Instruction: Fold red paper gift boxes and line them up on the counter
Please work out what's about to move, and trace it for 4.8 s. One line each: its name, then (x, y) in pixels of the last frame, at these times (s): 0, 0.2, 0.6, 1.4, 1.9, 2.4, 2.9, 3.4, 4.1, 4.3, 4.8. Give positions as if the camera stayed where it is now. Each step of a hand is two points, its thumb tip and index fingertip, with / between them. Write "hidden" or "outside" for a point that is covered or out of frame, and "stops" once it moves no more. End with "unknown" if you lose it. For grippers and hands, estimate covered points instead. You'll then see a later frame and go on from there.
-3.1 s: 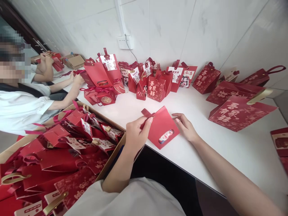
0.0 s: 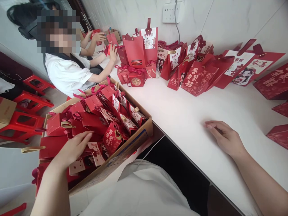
red floral gift box with gold characters and red ribbon: (198, 79) (198, 79) (198, 79) (198, 79) (199, 73) (200, 81) (228, 104) (231, 105) (234, 100) (238, 99) (238, 109)
right hand: (209, 127)/(206, 128) (208, 127)/(206, 128) (208, 127)/(205, 128) (207, 125)/(203, 126) (208, 120)/(203, 122) (216, 116)/(213, 111) (254, 111)/(249, 110) (251, 111)/(240, 110) (250, 110)/(250, 106) (259, 109)/(252, 106) (279, 108)/outside

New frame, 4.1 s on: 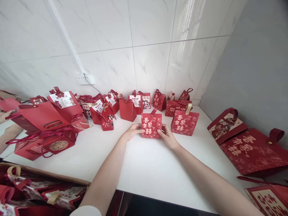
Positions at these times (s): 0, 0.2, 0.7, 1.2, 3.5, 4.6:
red floral gift box with gold characters and red ribbon: (152, 125) (153, 124) (153, 133) (153, 134) (152, 122) (156, 126)
left hand: (145, 131)/(145, 127) (146, 130)/(144, 127) (149, 124)/(150, 120) (149, 124)/(149, 125) (145, 124)/(146, 128) (152, 135)/(150, 131)
right hand: (159, 130)/(159, 126) (162, 127)/(160, 125) (162, 127)/(164, 119) (155, 122)/(155, 123) unknown

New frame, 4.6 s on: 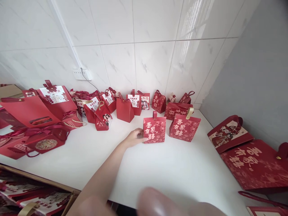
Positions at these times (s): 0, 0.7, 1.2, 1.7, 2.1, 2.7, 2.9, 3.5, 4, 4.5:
red floral gift box with gold characters and red ribbon: (154, 130) (150, 127) (148, 124) (149, 128) (152, 122) (152, 123) (152, 123) (153, 121) (152, 123) (152, 126)

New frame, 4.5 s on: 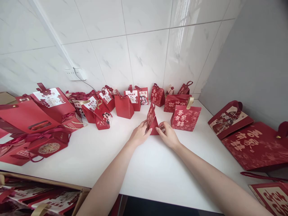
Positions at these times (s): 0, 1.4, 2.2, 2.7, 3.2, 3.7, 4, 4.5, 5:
left hand: (152, 129)/(151, 125) (147, 135)/(146, 137) (145, 130)/(143, 126) (142, 133)/(141, 132) (143, 133)/(141, 131) (143, 133)/(141, 132) (143, 128)/(141, 128) (144, 133)/(141, 131) (144, 127)/(142, 130)
right hand: (157, 128)/(159, 128) (157, 132)/(158, 135) (159, 127)/(160, 127) (159, 128)/(159, 130) (160, 128)/(160, 128) (159, 128)/(161, 129) (158, 130)/(160, 131) (158, 131)/(161, 132) (159, 128)/(162, 128)

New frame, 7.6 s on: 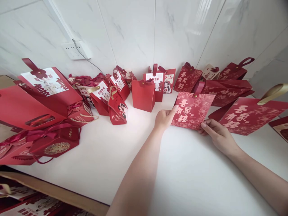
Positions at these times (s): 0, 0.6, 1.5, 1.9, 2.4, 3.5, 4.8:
red floral gift box with gold characters and red ribbon: (192, 111) (189, 109) (192, 110) (202, 107) (191, 107) (188, 112) (194, 106)
left hand: (178, 107)/(165, 117) (175, 106)/(168, 118) (176, 111)/(173, 113) (198, 128)/(186, 103) (188, 120)/(182, 119) (188, 123)/(182, 120) (196, 119)/(190, 115)
right hand: (202, 124)/(202, 126) (202, 121)/(200, 124) (210, 121)/(205, 124) (210, 122)/(207, 120) (198, 123)/(196, 125) (197, 124)/(199, 126) (204, 113)/(202, 114)

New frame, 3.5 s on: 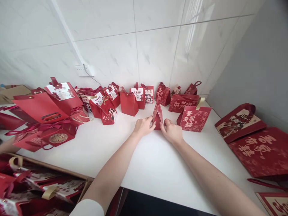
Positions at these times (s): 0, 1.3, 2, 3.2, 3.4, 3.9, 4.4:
red floral gift box with gold characters and red ribbon: (158, 116) (159, 112) (160, 113) (164, 112) (163, 113) (160, 115) (155, 114)
left hand: (156, 123)/(154, 122) (160, 120)/(158, 118) (159, 127)/(156, 128) (157, 124)/(156, 123) (159, 123)/(158, 116) (158, 123)/(157, 119) (155, 120)/(152, 114)
right hand: (163, 125)/(166, 126) (164, 116)/(166, 118) (166, 125)/(166, 125) (170, 118)/(168, 121) (172, 118)/(170, 114) (164, 123)/(165, 113) (162, 125)/(162, 117)

